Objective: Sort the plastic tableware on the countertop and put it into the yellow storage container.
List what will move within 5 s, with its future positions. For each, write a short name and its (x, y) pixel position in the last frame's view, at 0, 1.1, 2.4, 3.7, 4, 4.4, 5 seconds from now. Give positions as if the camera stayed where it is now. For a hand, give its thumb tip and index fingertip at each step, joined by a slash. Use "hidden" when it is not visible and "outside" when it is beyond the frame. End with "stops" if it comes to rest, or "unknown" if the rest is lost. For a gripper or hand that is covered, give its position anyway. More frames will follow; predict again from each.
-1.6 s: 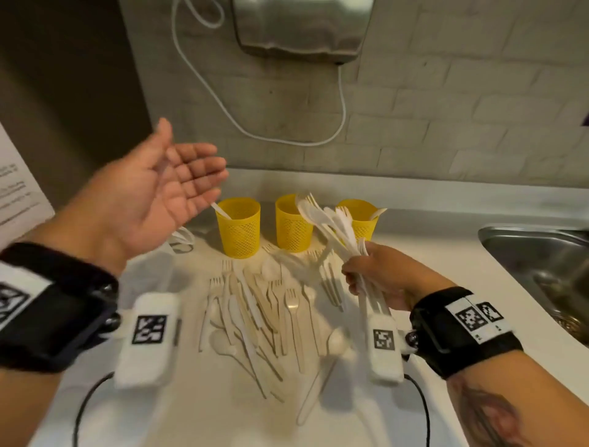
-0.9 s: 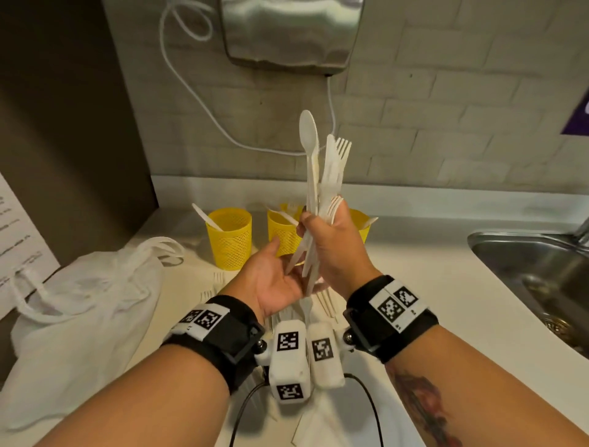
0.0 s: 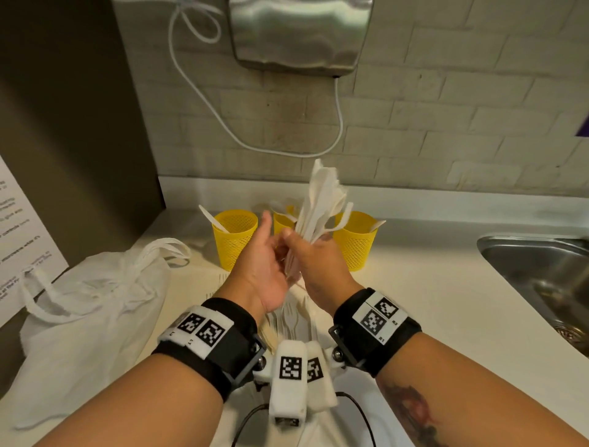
small bundle of white plastic cutlery: (313, 217) (248, 265) (271, 247) (261, 254) (263, 247) (246, 254) (249, 251)
white plastic spoon: hidden (281, 203) (343, 218) stops
few white plastic forks: hidden hidden (290, 229) (300, 227) (293, 229) (298, 216) (305, 193)
left hand: (273, 215)/(307, 230) (261, 255)/(264, 256) (290, 256)/(294, 234) (271, 242)/(281, 241) (279, 250)/(284, 236) (259, 244)/(262, 245) (260, 246)/(261, 241)
right hand: (283, 231)/(282, 235) (296, 204)/(299, 202) (285, 235)/(269, 239) (297, 215)/(285, 228) (264, 238)/(277, 244) (292, 210)/(285, 211) (294, 202)/(303, 190)

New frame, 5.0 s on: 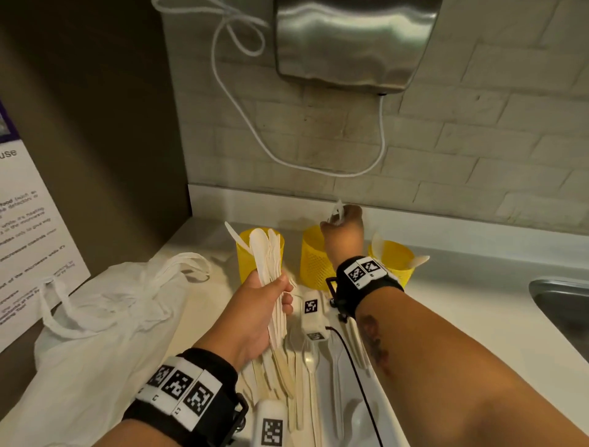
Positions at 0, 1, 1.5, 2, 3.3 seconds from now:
small bundle of white plastic cutlery: (272, 279) (272, 271) (276, 268) (300, 271) (255, 251)
few white plastic forks: (338, 218) (329, 229) (324, 235) stops
white plastic fork: hidden (306, 250) (329, 227) hidden hidden
few white plastic knives: hidden hidden hidden (309, 253) (315, 217)
left hand: (285, 275)/(287, 269) (287, 267)/(293, 259) (292, 268)/(299, 261) (317, 279)/(327, 262) (259, 266)/(273, 264)
right hand: (324, 225)/(335, 213) (315, 236)/(315, 241) (343, 242)/(346, 233) (301, 262)/(294, 272) (311, 218)/(305, 210)

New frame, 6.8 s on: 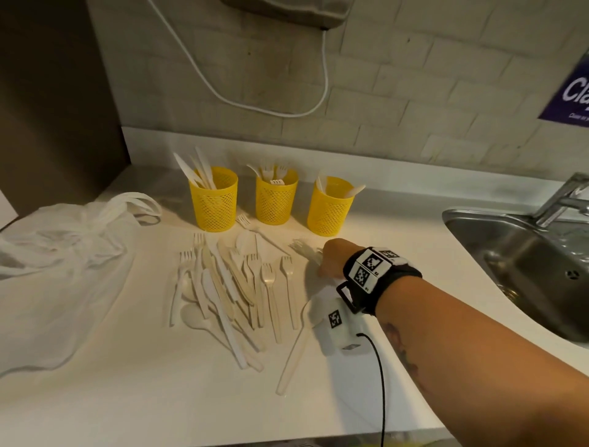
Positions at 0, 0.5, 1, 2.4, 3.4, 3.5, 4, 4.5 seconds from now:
large bundle of white plastic cutlery: (235, 286) (235, 286) (235, 286) (284, 229) (270, 186) (268, 190) (258, 187) (263, 181)

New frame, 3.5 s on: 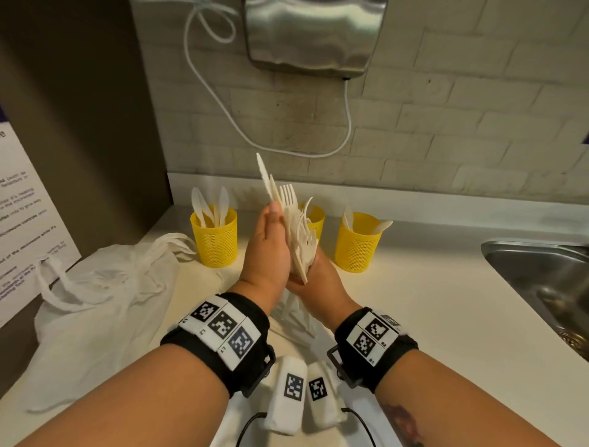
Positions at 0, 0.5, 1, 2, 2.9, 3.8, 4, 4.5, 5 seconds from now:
large bundle of white plastic cutlery: (295, 230) (286, 228) (291, 222) (321, 228) (302, 216) (305, 224) (312, 208) (299, 215) (262, 235)
left hand: (277, 193)/(290, 197) (280, 218)/(283, 213) (297, 228)/(277, 218) (279, 319)/(270, 340) (279, 231)/(307, 245) (294, 280)/(309, 274) (292, 252)/(308, 257) (275, 207)/(310, 230) (281, 233)/(288, 237)
right hand: (279, 274)/(289, 236) (271, 255)/(280, 229) (282, 248)/(287, 225) (307, 246)/(309, 223) (280, 242)/(287, 214) (278, 239)/(282, 231) (289, 221)/(296, 209) (279, 242)/(280, 221) (262, 265)/(278, 254)

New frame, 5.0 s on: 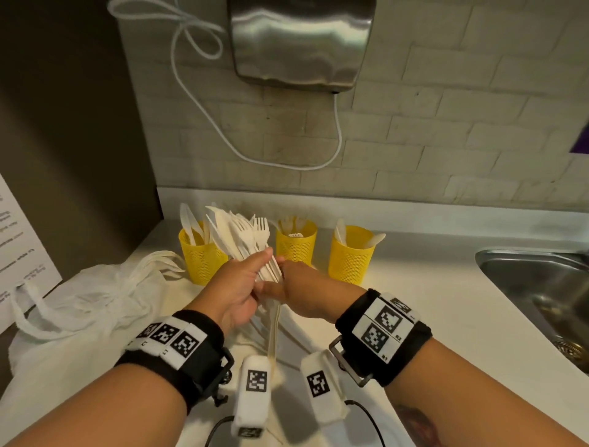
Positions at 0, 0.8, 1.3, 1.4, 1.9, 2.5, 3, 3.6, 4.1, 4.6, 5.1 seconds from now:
large bundle of white plastic cutlery: (253, 251) (254, 256) (248, 261) (247, 261) (241, 260) (245, 261) (244, 261) (263, 258) (268, 258) (263, 246) (264, 244)
bunch of white plastic forks: hidden (290, 245) (323, 240) (329, 225) (301, 183) (299, 197) (293, 221) stops
bunch of white plastic knives: hidden hidden hidden hidden hidden hidden hidden (282, 255) (308, 230) (294, 232) (289, 242)
left hand: (272, 251)/(278, 254) (281, 264)/(284, 248) (266, 261)/(269, 264) (264, 263)/(268, 266) (263, 261)/(263, 257) (267, 264)/(269, 263) (266, 263)/(267, 259) (286, 262)/(290, 246) (294, 276)/(291, 268) (288, 266)/(275, 248) (274, 253)/(271, 241)
right hand: (252, 285)/(269, 272) (289, 242)/(274, 240) (321, 227)/(314, 230) (322, 212)/(319, 218) (292, 192)/(296, 187) (295, 209)/(306, 193) (282, 214)/(290, 183) (278, 250)/(275, 258) (296, 224)/(292, 226) (266, 242)/(283, 240) (264, 240)/(272, 259)

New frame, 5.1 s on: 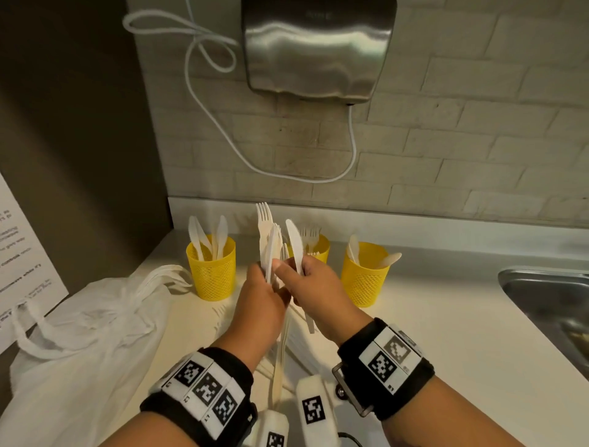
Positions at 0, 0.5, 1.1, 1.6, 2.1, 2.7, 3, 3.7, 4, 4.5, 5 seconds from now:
yellow perforated cup: (213, 268) (213, 268) (213, 268) (213, 268) (213, 268) (213, 268) (213, 268) (223, 257) (247, 262) (252, 260) (240, 266)
large bundle of white plastic cutlery: (272, 263) (276, 269) (273, 266) (277, 260) (257, 269) (173, 299) (173, 306) (184, 301) (191, 295) (215, 282) (212, 286)
bunch of white plastic knives: (299, 263) (307, 263) (304, 261) (308, 259) (296, 261) (231, 199) (226, 198) (243, 226) (269, 229) (271, 232) (253, 235)
left hand: (283, 273)/(280, 260) (299, 296)/(290, 263) (282, 271)/(284, 246) (289, 273)/(289, 252) (274, 266)/(268, 253) (190, 292)/(188, 298) (188, 300)/(184, 303) (198, 289)/(192, 293) (208, 288)/(206, 290) (233, 280)/(228, 271) (229, 283)/(226, 282)
right hand: (273, 260)/(281, 280) (288, 273)/(282, 271) (287, 262)/(283, 270) (284, 255)/(279, 256) (279, 259)/(270, 262) (228, 187)/(225, 190) (218, 196)/(218, 198) (239, 254)/(238, 255) (262, 252)/(246, 252) (264, 259)/(266, 246) (261, 269)/(247, 265)

